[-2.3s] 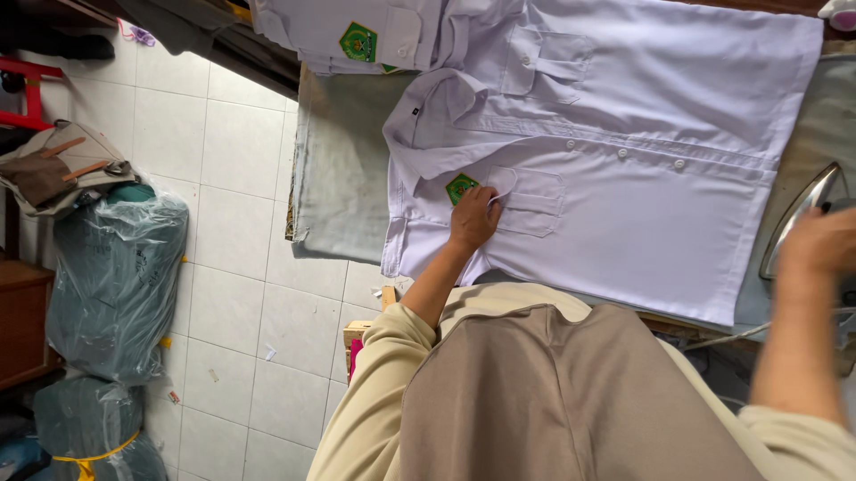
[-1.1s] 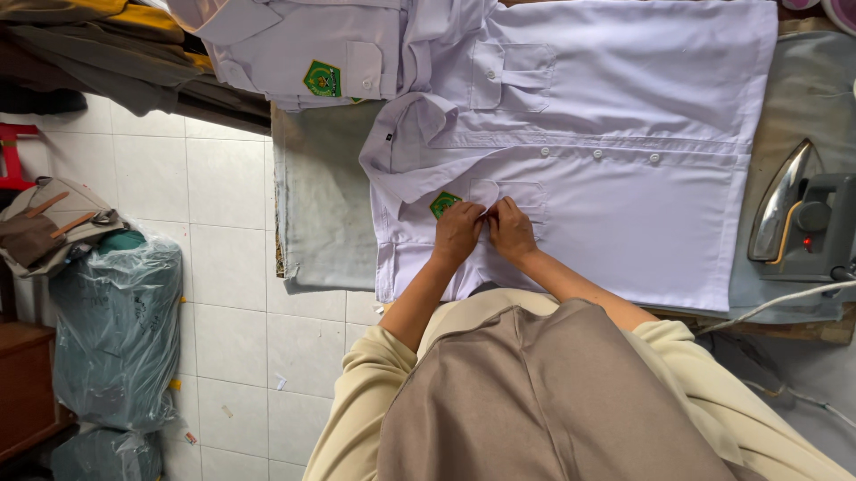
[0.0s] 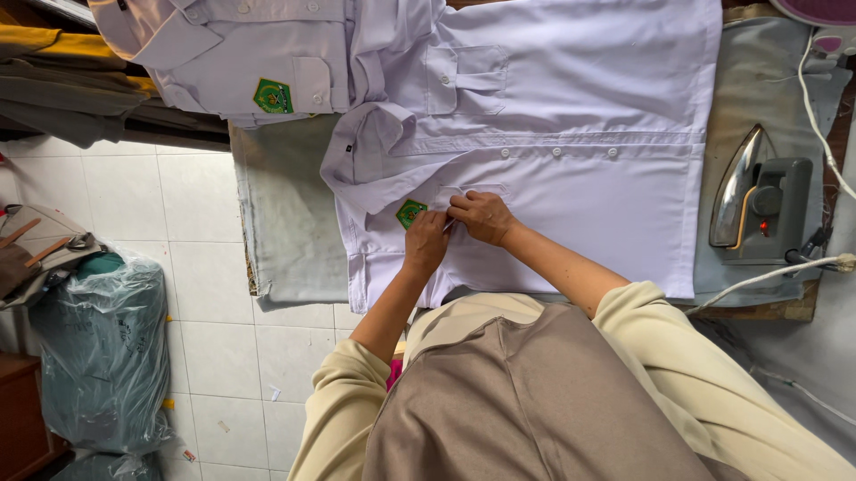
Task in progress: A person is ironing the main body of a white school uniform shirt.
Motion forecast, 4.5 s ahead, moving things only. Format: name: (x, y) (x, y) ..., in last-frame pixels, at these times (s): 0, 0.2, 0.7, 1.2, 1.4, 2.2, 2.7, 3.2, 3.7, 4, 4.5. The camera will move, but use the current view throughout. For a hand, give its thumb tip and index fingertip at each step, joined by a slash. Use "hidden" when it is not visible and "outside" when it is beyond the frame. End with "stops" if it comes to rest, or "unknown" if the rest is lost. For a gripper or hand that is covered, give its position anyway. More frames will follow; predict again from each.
left hand: (449, 226)/(444, 221) (447, 224)/(444, 223) (449, 224)/(446, 226) (448, 224)/(443, 227) (452, 227)/(446, 223) (449, 220)/(444, 226) (442, 220)/(439, 232) (447, 220)/(444, 215) (436, 217)/(435, 215) (433, 216)/(436, 212) (443, 217)/(441, 211)
right hand: (450, 215)/(454, 213) (453, 214)/(453, 212) (457, 219)/(452, 214) (456, 218)/(452, 213) (454, 222)/(453, 216) (456, 218)/(457, 219) (454, 214)/(448, 212) (445, 208)/(446, 210) (439, 208)/(440, 205) (440, 200)/(438, 201) (656, 325)/(657, 332)

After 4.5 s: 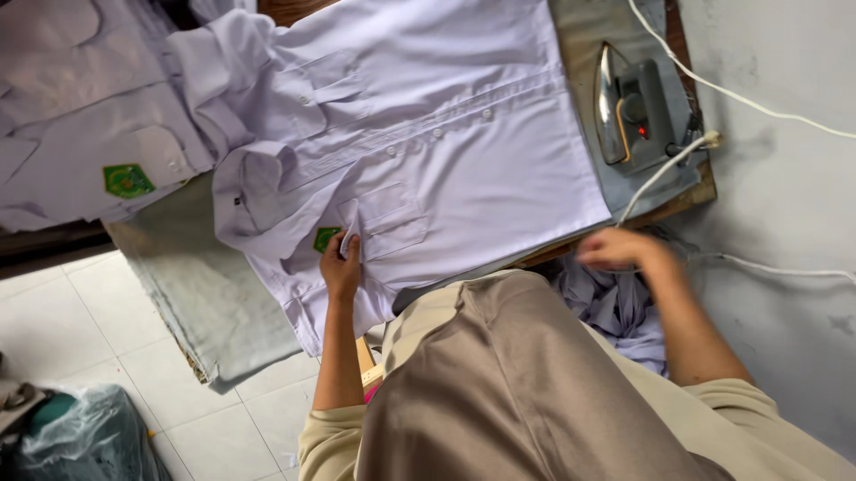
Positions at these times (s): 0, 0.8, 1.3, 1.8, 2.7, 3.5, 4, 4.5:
white school uniform shirt: (412, 150) (404, 162) (399, 162) (390, 166) (392, 166) (394, 165) (397, 163) (404, 160)
small thread snips: (690, 131) (678, 153) (513, 203) (333, 258) (337, 252) (340, 250) (348, 241) (489, 210)
left hand: (352, 237)/(349, 231) (336, 248)/(341, 242) (334, 249)/(339, 244) (332, 248)/(335, 241) (333, 247)/(338, 242) (334, 245)/(338, 240) (331, 247)/(337, 241) (353, 246)/(347, 240)
right hand: (584, 259)/(588, 265) (677, 144)/(687, 150) (674, 179)/(661, 178) (349, 243)/(362, 250) (345, 242)/(360, 251) (346, 241)/(357, 252) (353, 237)/(366, 246) (513, 265)/(513, 263)

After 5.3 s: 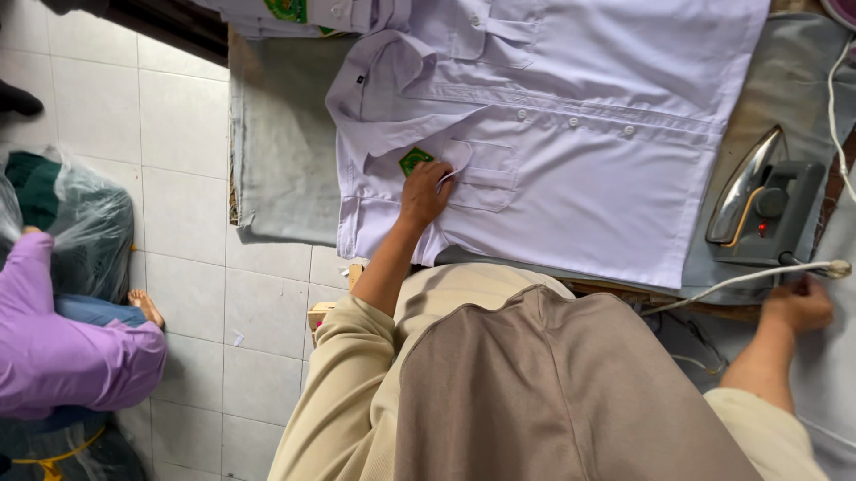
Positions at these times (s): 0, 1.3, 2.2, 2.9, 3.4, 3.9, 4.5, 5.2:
small thread snips: (797, 283) (762, 286) stops
right hand: (796, 282)/(806, 274) (459, 179)/(461, 175) (457, 172)/(458, 169) (457, 176)/(463, 178) (457, 175)/(460, 173) (458, 176)/(462, 174) (452, 173)/(460, 174) (453, 173)/(456, 170)

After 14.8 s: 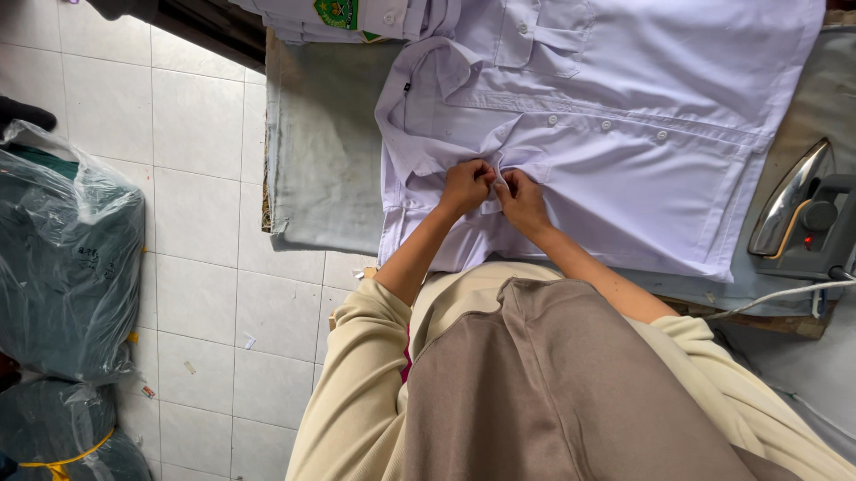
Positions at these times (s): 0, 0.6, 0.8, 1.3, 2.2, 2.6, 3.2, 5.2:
white school uniform shirt: (580, 128) (581, 127) (581, 129) (580, 130) (582, 128) (587, 124) (587, 126) (606, 141)
left hand: (492, 173)/(492, 180) (496, 175)/(496, 182) (492, 175)/(492, 182) (492, 177)/(494, 184) (512, 202)/(498, 177) (493, 182)/(495, 174) (487, 183)/(487, 181) (507, 229)/(509, 198)
right hand: (497, 184)/(499, 185) (498, 185)/(502, 185) (499, 188)/(501, 186) (499, 188)/(500, 186) (498, 173)/(507, 181) (507, 177)/(507, 171) (493, 180)/(497, 174) outside

